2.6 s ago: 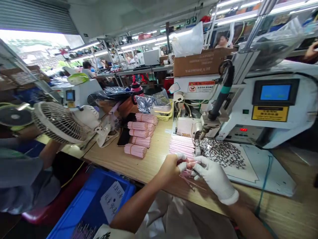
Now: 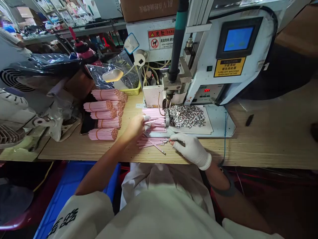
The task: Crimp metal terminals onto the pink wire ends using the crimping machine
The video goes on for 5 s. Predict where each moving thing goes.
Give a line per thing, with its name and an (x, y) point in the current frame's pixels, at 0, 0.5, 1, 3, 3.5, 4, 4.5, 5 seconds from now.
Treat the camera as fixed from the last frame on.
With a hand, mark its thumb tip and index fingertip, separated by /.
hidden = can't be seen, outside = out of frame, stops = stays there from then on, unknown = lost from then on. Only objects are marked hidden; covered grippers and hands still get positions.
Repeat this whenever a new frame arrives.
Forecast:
bunch of pink wires with metal ends: (152, 142) (152, 142) (152, 142) hidden hidden (165, 148) (176, 135) (167, 131)
right hand: (172, 141)/(169, 142) (161, 142)/(155, 141) (160, 137)/(153, 134) unknown

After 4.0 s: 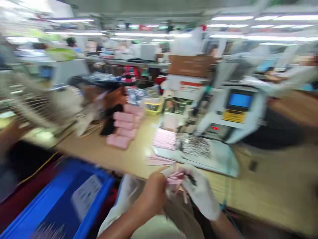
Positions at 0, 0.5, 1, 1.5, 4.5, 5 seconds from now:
bunch of pink wires with metal ends: (175, 179) (182, 169) (171, 159) (131, 150) hidden hidden
left hand: (174, 183)/(187, 181) (188, 173)/(187, 177) unknown
right hand: (179, 175)/(175, 174) (197, 169)/(194, 169) (176, 168)/(176, 158) (207, 163)/(205, 167) unknown

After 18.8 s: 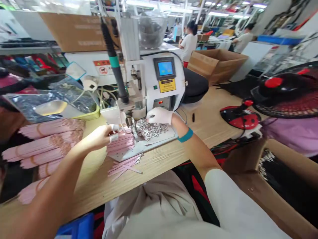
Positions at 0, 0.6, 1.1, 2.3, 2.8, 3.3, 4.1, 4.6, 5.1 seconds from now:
pink wire: hidden (127, 135) (126, 134) (130, 134) (130, 134) (129, 133) (128, 168) stops
small metal terminal: hidden (143, 127) (141, 126) (137, 131) (137, 132) (137, 131) (141, 169) stops
right hand: (145, 119)/(145, 119) (143, 128)/(142, 128) (142, 128)/(140, 127) (137, 131)/(137, 128) (138, 131)/(137, 128) (139, 127)/(141, 124) (143, 134)/(144, 135) (142, 128)/(142, 126) (142, 127)/(140, 126)

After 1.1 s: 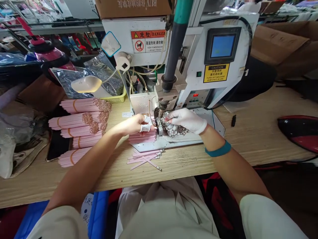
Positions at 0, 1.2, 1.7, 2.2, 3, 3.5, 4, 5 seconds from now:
pink wire: (149, 126) (152, 126) (152, 126) (152, 125) (147, 162) stops
pink wire: hidden hidden hidden hidden hidden (149, 133) (151, 127) (153, 127)
small metal terminal: (166, 119) (161, 124) (161, 125) (161, 125) (161, 167) stops
small metal terminal: hidden hidden hidden hidden hidden (168, 119) (164, 119) (161, 123)
left hand: (155, 131)/(147, 132) (152, 129)/(150, 131) (152, 129)/(150, 131) (153, 131)/(150, 133) (140, 138)/(142, 139) (145, 136)/(148, 136) (150, 131)/(148, 133) (152, 129)/(148, 132)
right hand: (168, 123)/(166, 121) (162, 125)/(162, 121) (163, 124)/(163, 121) (165, 121)/(168, 118) (168, 129)/(168, 130) (168, 122)/(168, 120) (168, 121)/(165, 119) (161, 124)/(163, 121)

